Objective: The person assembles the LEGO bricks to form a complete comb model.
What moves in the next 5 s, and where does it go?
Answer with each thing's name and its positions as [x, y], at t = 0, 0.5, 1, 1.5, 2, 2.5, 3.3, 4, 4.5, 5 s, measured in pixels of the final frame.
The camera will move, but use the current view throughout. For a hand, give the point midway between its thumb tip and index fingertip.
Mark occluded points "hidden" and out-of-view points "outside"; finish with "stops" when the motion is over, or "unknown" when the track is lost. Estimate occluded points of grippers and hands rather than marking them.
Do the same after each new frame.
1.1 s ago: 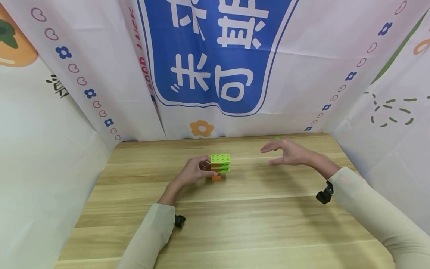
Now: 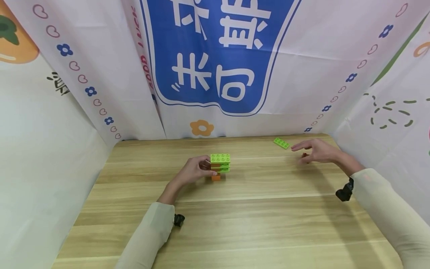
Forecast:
orange square LEGO brick: [305, 157] [305, 157] [305, 158] [305, 159] [304, 161] [302, 162] [292, 158] [283, 155] [275, 154] [267, 154]
right hand: [289, 156] [295, 157] [296, 158] [298, 160] [297, 162] [295, 163] [286, 159] [277, 156] [269, 155] [260, 155]

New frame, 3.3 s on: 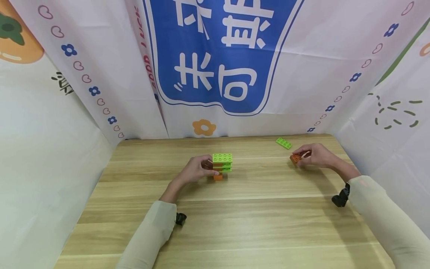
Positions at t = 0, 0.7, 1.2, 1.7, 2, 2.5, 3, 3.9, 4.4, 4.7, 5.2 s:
orange square LEGO brick: [295, 158] [286, 156] [277, 154] [268, 154] [264, 153] [255, 153] [245, 153] [227, 152] [221, 153] [219, 153] [218, 154]
right hand: [289, 159] [279, 156] [271, 155] [262, 155] [257, 154] [248, 154] [239, 155] [219, 153] [214, 154] [212, 155] [211, 156]

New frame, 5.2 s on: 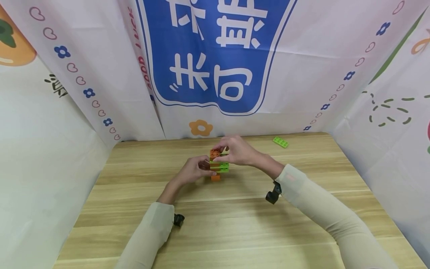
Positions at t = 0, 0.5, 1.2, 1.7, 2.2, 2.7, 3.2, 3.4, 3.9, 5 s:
right hand: [207, 156] [208, 155] [208, 155] [207, 155] [207, 155] [215, 153] [226, 152] [231, 151] [242, 150] [265, 146]

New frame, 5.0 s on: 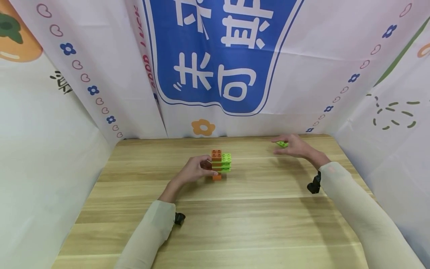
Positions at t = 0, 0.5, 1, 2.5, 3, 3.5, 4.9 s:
lime green flat LEGO plate: [283, 143] [284, 144] [283, 144] [281, 147] [281, 147] [280, 149] [267, 146]
right hand: [267, 147] [271, 146] [273, 145] [272, 147] [272, 148] [272, 149] [258, 147]

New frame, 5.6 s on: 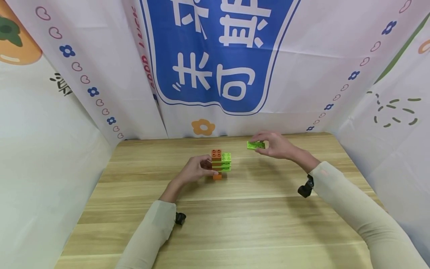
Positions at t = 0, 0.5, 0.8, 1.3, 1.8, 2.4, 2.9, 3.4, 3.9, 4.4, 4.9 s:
lime green flat LEGO plate: [256, 145] [246, 146] [241, 147] [231, 149] [224, 150] [221, 151] [221, 151] [222, 151] [221, 152] [221, 152] [221, 146]
right hand: [247, 147] [237, 148] [231, 150] [222, 152] [215, 153] [212, 153] [211, 153] [210, 154] [211, 154] [219, 157] [220, 154]

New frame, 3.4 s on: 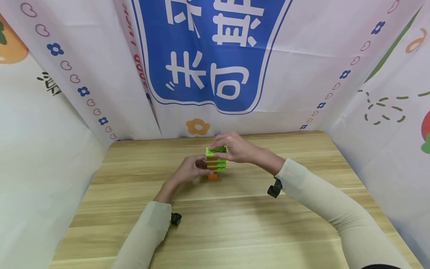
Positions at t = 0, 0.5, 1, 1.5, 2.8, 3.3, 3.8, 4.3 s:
orange and green LEGO comb assembly: [215, 166] [215, 166] [215, 165] [215, 162] [216, 156] stops
orange square LEGO brick: [212, 158] [211, 158] [211, 159] [211, 152] [213, 139] [215, 139] [215, 141] [215, 143]
lime green flat LEGO plate: [216, 151] [216, 151] [216, 151] [216, 145] [218, 133] [219, 135] [219, 138] [219, 140]
left hand: [207, 169] [206, 170] [206, 169] [207, 166] [208, 153] [210, 153] [210, 155] [210, 158]
right hand: [205, 153] [206, 154] [214, 156] [215, 153] [216, 142] [217, 142] [218, 145] [217, 147]

